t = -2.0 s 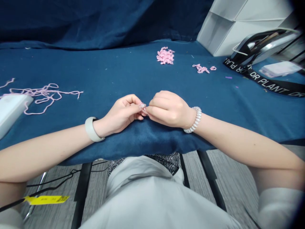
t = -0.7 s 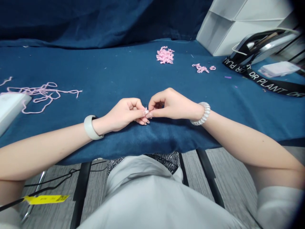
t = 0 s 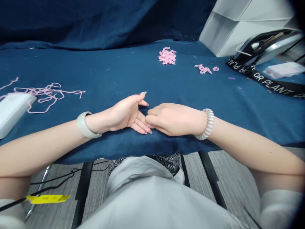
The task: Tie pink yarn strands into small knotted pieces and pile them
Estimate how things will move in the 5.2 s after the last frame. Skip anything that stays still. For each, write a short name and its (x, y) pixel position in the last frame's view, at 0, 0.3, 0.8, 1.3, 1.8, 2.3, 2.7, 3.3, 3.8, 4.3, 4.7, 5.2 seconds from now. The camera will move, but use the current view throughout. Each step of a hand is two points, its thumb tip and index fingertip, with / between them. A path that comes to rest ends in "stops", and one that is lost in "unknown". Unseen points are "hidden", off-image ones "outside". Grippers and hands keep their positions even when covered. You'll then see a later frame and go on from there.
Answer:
small knotted pink yarn piece: (149, 126) (149, 130) (145, 129) (143, 127) (149, 105) (149, 107) (150, 106) (150, 106) (152, 105) (153, 107) (150, 103) (148, 101)
left hand: (148, 92)/(150, 107) (153, 95)/(153, 110) (152, 97)/(152, 106) (147, 93)/(145, 103) (149, 105)/(147, 106) (151, 108)/(149, 108) (151, 109)/(151, 107) (153, 111)/(152, 109) (147, 105)/(147, 106) (148, 113)/(147, 111) (148, 110)/(149, 104) (146, 105)/(147, 105)
right hand: (151, 126)/(153, 127) (150, 130)/(153, 135) (147, 128)/(151, 132) (146, 133)/(153, 134) (149, 109)/(154, 113) (148, 108)/(155, 114) (148, 107)/(154, 112) (149, 108)/(145, 98) (149, 107)/(150, 107) (148, 109)/(150, 108) (148, 106)/(155, 107) (146, 105)/(152, 107)

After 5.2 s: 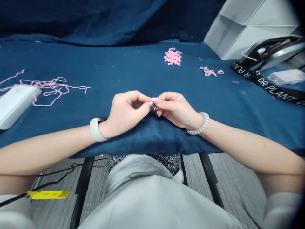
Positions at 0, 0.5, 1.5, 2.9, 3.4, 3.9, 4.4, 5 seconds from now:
left hand: (152, 104)/(153, 104) (154, 100)/(151, 102) (152, 103)/(151, 100) (148, 100)/(148, 98) (151, 103)/(152, 101) (150, 102)/(150, 104) (149, 99)/(147, 100) (151, 102)/(149, 103)
right hand: (153, 103)/(158, 105) (153, 103)/(153, 103) (153, 98)/(154, 104) (154, 100)/(152, 102) (154, 102)/(152, 103) (153, 102)/(151, 104) (155, 99)/(154, 102) (153, 96)/(157, 105)

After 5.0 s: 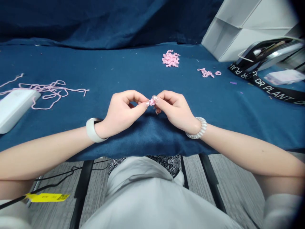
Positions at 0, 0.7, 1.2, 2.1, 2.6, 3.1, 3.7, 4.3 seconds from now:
small knotted pink yarn piece: (152, 102) (153, 100) (153, 101) (153, 101) (155, 107) (153, 109) (154, 111) (153, 113)
left hand: (150, 104)/(147, 105) (147, 102)/(145, 104) (148, 103)/(146, 104) (146, 102)/(144, 103) (153, 111)/(153, 101) (155, 112)/(153, 109) (159, 114)/(151, 116) (158, 111)/(151, 114)
right hand: (151, 98)/(155, 107) (155, 96)/(159, 106) (157, 93)/(160, 106) (159, 105)/(163, 111) (160, 110)/(160, 112) (160, 113)/(157, 113) (159, 114)/(156, 114) (157, 109)/(156, 115)

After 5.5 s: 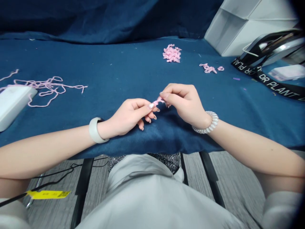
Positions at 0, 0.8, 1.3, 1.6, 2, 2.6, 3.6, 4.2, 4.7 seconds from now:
small knotted pink yarn piece: (157, 102) (153, 104) (154, 106) (154, 104) (177, 73) (168, 61) hidden hidden hidden
pink yarn strand: (71, 87) (71, 87) (71, 87) (71, 87) (71, 87) (71, 87) (63, 89) (55, 76) (92, 71)
left hand: (158, 106)/(157, 111) (154, 99)/(154, 108) (156, 105)/(152, 112) (150, 98)/(152, 107) (152, 101)/(154, 111) (155, 102)/(155, 115) (64, 89)/(59, 86) (61, 53)/(51, 43) (96, 62)/(92, 49)
right hand: (160, 94)/(163, 103) (154, 98)/(158, 106) (153, 99)/(157, 109) (153, 101)/(155, 105) (177, 73)/(178, 73) (169, 61)/(168, 61) (169, 63)/(173, 51) (170, 63)/(171, 52) (125, 68)/(123, 54)

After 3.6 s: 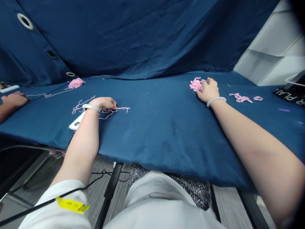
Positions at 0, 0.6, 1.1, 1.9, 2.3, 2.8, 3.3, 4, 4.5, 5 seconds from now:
pink yarn strand: (117, 108) (116, 100) (139, 99) (162, 95) (177, 81) (216, 64) (180, 107) (178, 125) (180, 131) (188, 124)
left hand: (117, 108)/(115, 106) (124, 88)/(120, 83) (143, 93)/(141, 86) (157, 108)/(158, 106) (161, 112)/(161, 117) (156, 100)/(159, 105) (181, 110)/(181, 110) (163, 105)/(165, 119) (175, 119)/(174, 111) (179, 123)/(177, 117)
right hand: (197, 92)/(201, 82) (197, 91)/(199, 83) (160, 96)/(159, 87) (165, 76)/(171, 86) (196, 42)/(200, 56) (227, 30)/(228, 41) (184, 63)/(187, 78) (187, 123)/(184, 121) (194, 114)/(193, 105) (210, 102)/(211, 95)

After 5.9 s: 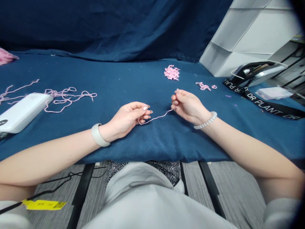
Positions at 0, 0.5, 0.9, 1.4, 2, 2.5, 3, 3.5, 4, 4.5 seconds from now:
pink yarn strand: (156, 118) (146, 123) (145, 123) (145, 122) (145, 122) (145, 122) (144, 110) (146, 110) (147, 115) (149, 118)
left hand: (151, 108)/(148, 108) (151, 110)/(150, 111) (152, 110)/(152, 109) (152, 110)/(153, 108) (152, 110)/(154, 109) (153, 108)/(151, 111) (150, 99)/(145, 104) (153, 108)/(150, 103) (155, 110)/(154, 110) (153, 113)/(152, 91)
right hand: (173, 92)/(176, 95) (147, 100)/(153, 110) (149, 100)/(152, 111) (150, 100)/(153, 110) (150, 102)/(152, 110) (148, 100)/(147, 111) (143, 111)/(146, 105) (141, 119)/(143, 107) (140, 121)/(142, 111) (156, 113)/(151, 102)

